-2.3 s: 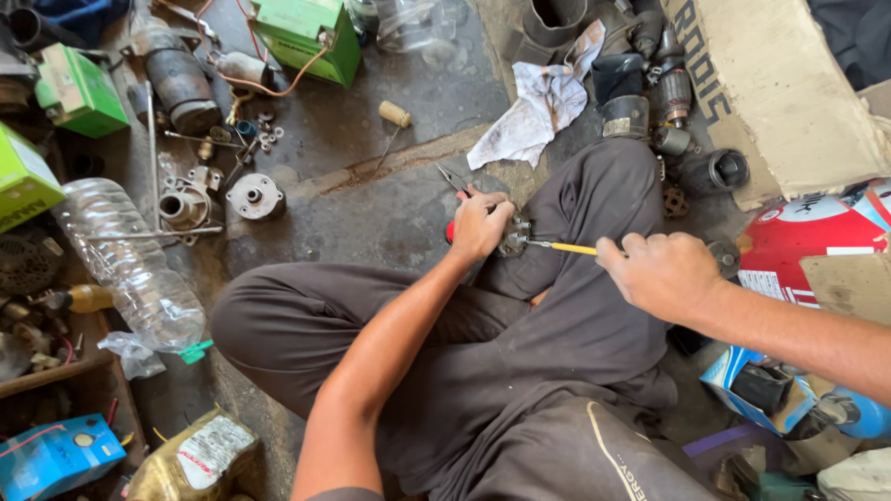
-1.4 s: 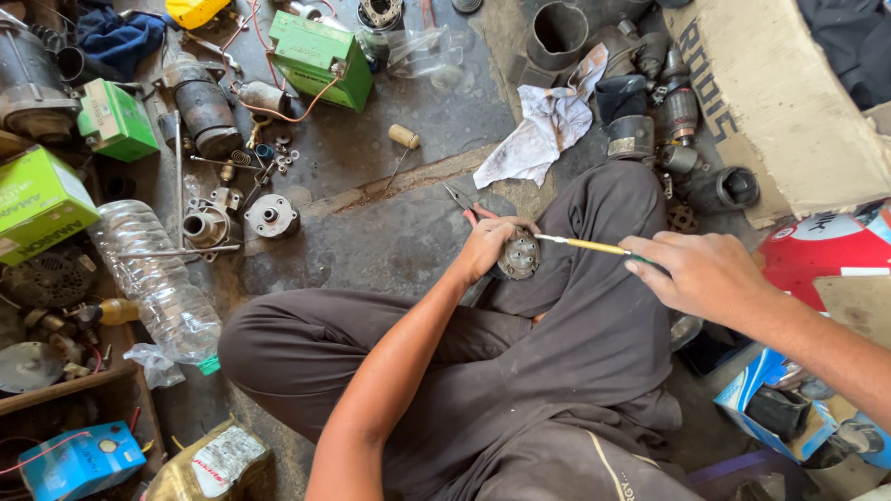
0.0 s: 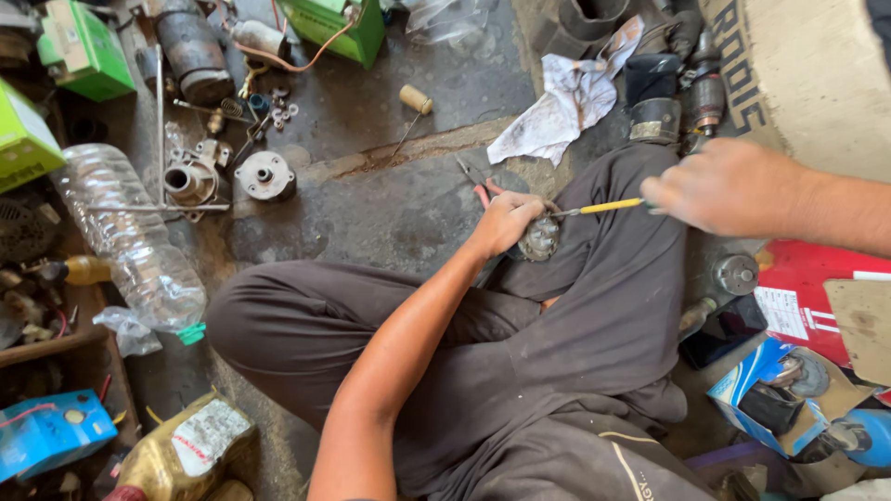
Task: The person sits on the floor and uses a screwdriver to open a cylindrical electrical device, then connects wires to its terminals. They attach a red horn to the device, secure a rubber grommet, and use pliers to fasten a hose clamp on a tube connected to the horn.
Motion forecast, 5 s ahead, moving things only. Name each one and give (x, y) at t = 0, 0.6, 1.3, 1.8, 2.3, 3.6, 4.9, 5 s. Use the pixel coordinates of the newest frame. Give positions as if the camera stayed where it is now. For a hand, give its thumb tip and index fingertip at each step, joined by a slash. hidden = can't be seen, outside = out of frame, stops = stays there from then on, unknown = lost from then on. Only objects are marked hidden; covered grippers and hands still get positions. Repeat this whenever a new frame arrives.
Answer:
red and grey cylindrical horn compressor: (535, 238) (540, 236) (543, 233) (538, 231) (540, 240) (538, 226) (544, 228) (548, 225)
green-handled screwdriver with yellow shaft: (620, 205) (618, 207) (609, 204) (616, 204) (620, 208) (603, 244) (589, 244) (592, 245)
left hand: (535, 208)/(549, 212) (542, 208)/(549, 212) (541, 204)/(548, 208) (538, 202)/(545, 210) (545, 206)/(550, 211) (524, 189)/(538, 196) (531, 196)/(534, 197) (533, 198)/(535, 199)
right hand: (671, 214)/(666, 196) (633, 206)/(665, 210) (621, 205)/(655, 203) (683, 206)/(635, 190) (640, 217)/(646, 203) (636, 264)/(617, 232) (609, 252)/(641, 248) (610, 251)/(636, 253)

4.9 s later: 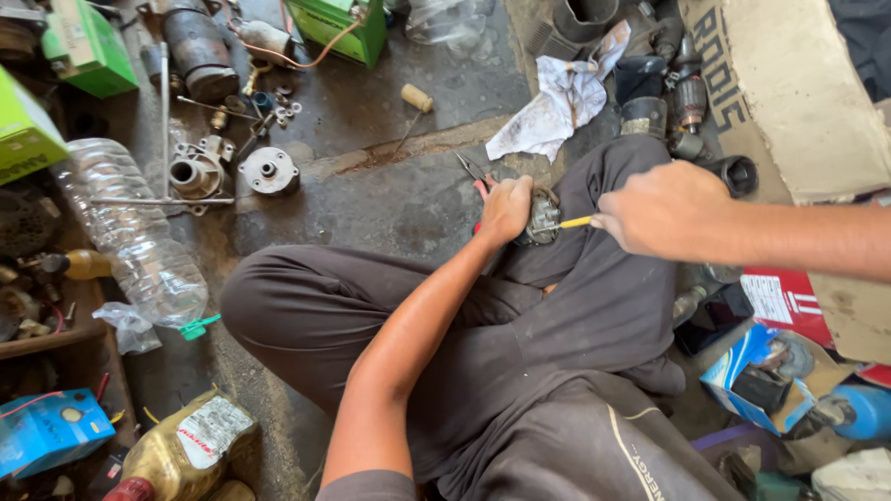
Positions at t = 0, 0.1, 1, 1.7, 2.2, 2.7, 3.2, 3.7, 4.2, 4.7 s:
green-handled screwdriver with yellow shaft: (585, 221) (587, 223) (589, 191) (598, 201) (597, 200) (579, 188) (580, 199) (580, 184) (590, 186) (578, 159)
left hand: (523, 188)/(526, 190) (525, 191)/(526, 192) (510, 188)/(540, 187) (516, 187)/(526, 160) (509, 178)/(537, 175) (510, 178)/(534, 179) (509, 175)/(534, 176) (517, 179)/(539, 185) (521, 182)/(537, 188) (509, 173)/(513, 173)
right hand: (604, 227)/(633, 224) (605, 226)/(628, 229) (623, 210)/(602, 185) (625, 223)/(610, 195) (626, 221)/(608, 193) (647, 190)/(588, 186) (638, 210)/(589, 202) (619, 183)/(606, 160) (613, 194)/(636, 175) (600, 158)/(613, 137)

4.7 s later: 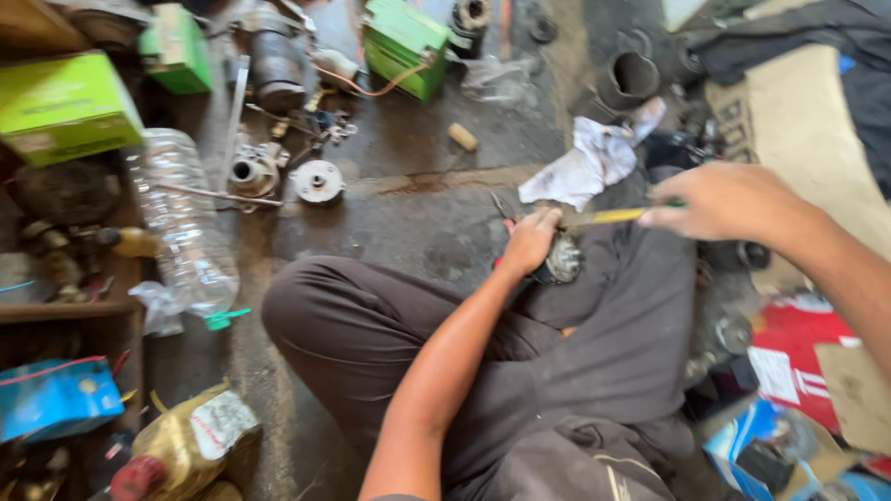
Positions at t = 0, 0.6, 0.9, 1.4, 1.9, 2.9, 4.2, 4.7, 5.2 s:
red and grey cylindrical horn compressor: (557, 259) (500, 228) (521, 234) (572, 222) (569, 238) (485, 237) (486, 228) (499, 248) (497, 236)
green-handled screwdriver with yellow shaft: (626, 214) (529, 164) stops
left hand: (551, 217)/(555, 218) (446, 180)/(493, 182) (463, 168)/(528, 172) (577, 213)/(551, 165) (591, 244)/(560, 177) (496, 227)/(501, 232) (471, 221)/(535, 217) (486, 235)/(524, 254) (508, 248)/(489, 221)
right hand: (647, 217)/(661, 200) (573, 183)/(582, 160) (580, 253)/(534, 263) (571, 287)/(555, 272) (556, 311)/(552, 304) (524, 282)/(520, 249) (497, 275)/(514, 238) (504, 259)/(521, 233) (512, 250)/(517, 241)

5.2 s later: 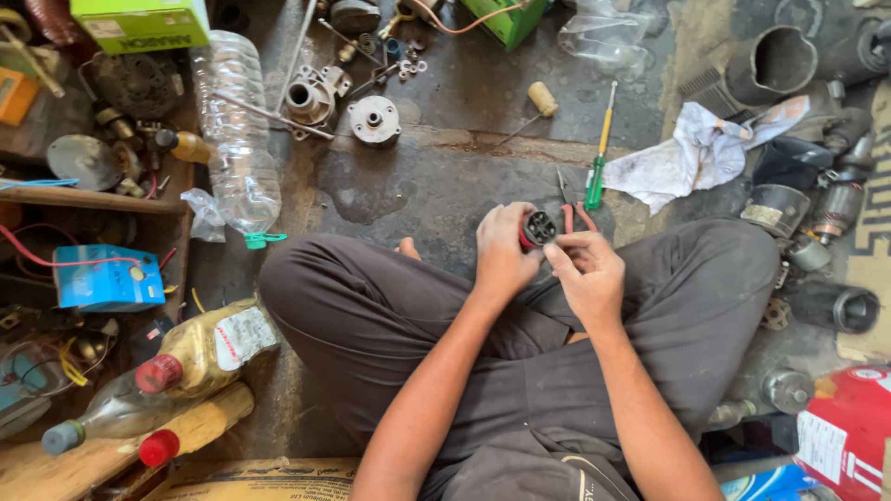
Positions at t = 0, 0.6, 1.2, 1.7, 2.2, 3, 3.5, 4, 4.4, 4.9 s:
red and grey cylindrical horn compressor: (536, 230) (516, 298) (512, 298) (522, 302) (528, 303) (523, 297) (532, 288) (530, 289) (517, 283) (499, 268)
beige-handled screwdriver: (535, 110) (537, 100) (678, 240) (576, 376) (564, 382) (547, 382) (596, 358) (573, 360) (548, 364) (607, 193)
left hand: (545, 245)/(532, 211) (544, 318)/(545, 292) (536, 326)/(543, 295) (545, 330)/(550, 298) (549, 331)/(556, 296) (557, 311)/(550, 287) (555, 309)/(548, 278) (557, 309)/(549, 279) (546, 295)/(537, 274) (467, 211)/(486, 221)
right hand: (548, 249)/(557, 241) (528, 106)/(563, 82) (632, 224)/(687, 198) (557, 331)/(581, 329) (550, 343)/(571, 337) (540, 336)/(548, 335) (583, 306)/(609, 315) (573, 307)/(595, 319) (543, 302)/(568, 321) (610, 218)/(649, 159)

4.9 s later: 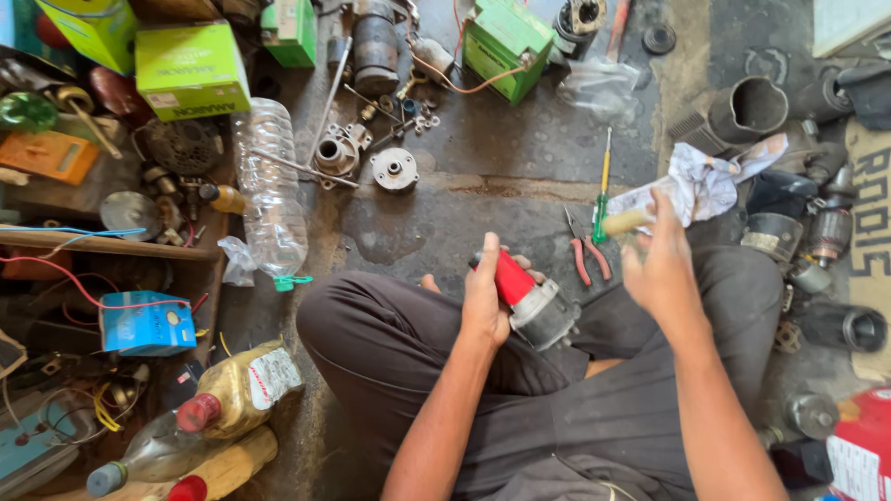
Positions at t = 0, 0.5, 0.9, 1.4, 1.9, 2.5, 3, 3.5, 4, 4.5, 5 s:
red and grey cylindrical horn compressor: (526, 298) (613, 301) (580, 317) (752, 328) (518, 297) (526, 261) (530, 271) stops
beige-handled screwdriver: (624, 223) (580, 165) stops
orange wire: (466, 90) (466, 90) (466, 90) (466, 90) (466, 90) (445, 54) (689, 102) (584, 203) (572, 203) (586, 205) (616, 202)
left hand: (493, 247)/(510, 255) (454, 242)/(466, 206) (420, 237)/(450, 225) (479, 247)/(477, 217) (541, 271)/(521, 262) (545, 261)/(528, 242) (556, 275)/(542, 254) (491, 265)/(486, 210) (512, 276)/(491, 223) (497, 264)/(497, 234) (558, 308)/(566, 296)
right hand: (625, 246)/(656, 191) (606, 330)/(587, 295) (593, 283)/(553, 302) (797, 327)/(738, 275) (546, 318)/(551, 292) (436, 104)/(446, 85) outside (569, 296)/(569, 288) (562, 302)/(563, 292) (583, 327)/(578, 305) (580, 335)/(576, 308)

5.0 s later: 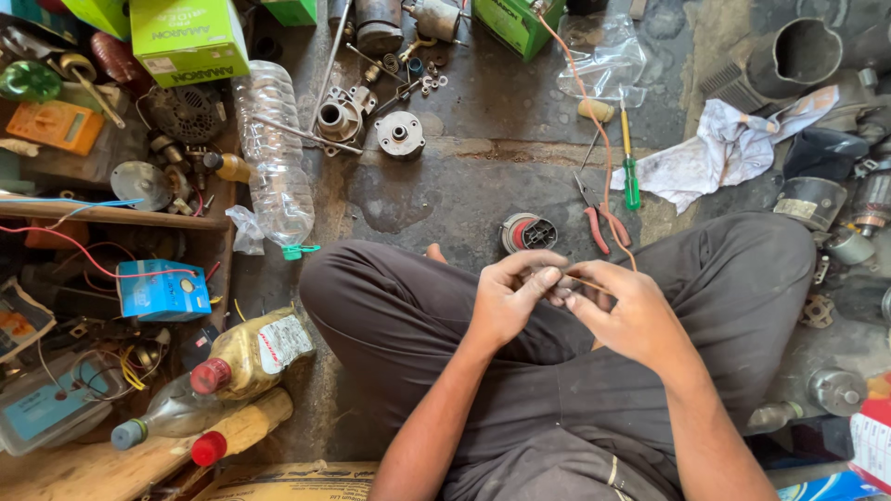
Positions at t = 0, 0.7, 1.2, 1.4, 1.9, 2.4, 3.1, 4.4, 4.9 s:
orange wire: (607, 153) (606, 157) (629, 152) (641, 131) (657, 128) (652, 135) (624, 127) (607, 108) (579, 110)
left hand: (555, 270)/(563, 259) (566, 289)/(566, 278) (556, 272)/(544, 263) (539, 252)/(507, 221) (559, 253)/(529, 216) (559, 255)/(532, 214) (554, 255)/(536, 215) (556, 241)/(550, 191) outside
right hand: (576, 299)/(574, 270) (581, 298)/(579, 272) (592, 274)/(591, 264) (579, 232)/(579, 220) (565, 230)/(563, 222) (564, 231)/(561, 223) (566, 242)/(573, 241) (557, 225)/(543, 200) (538, 252)/(526, 225)

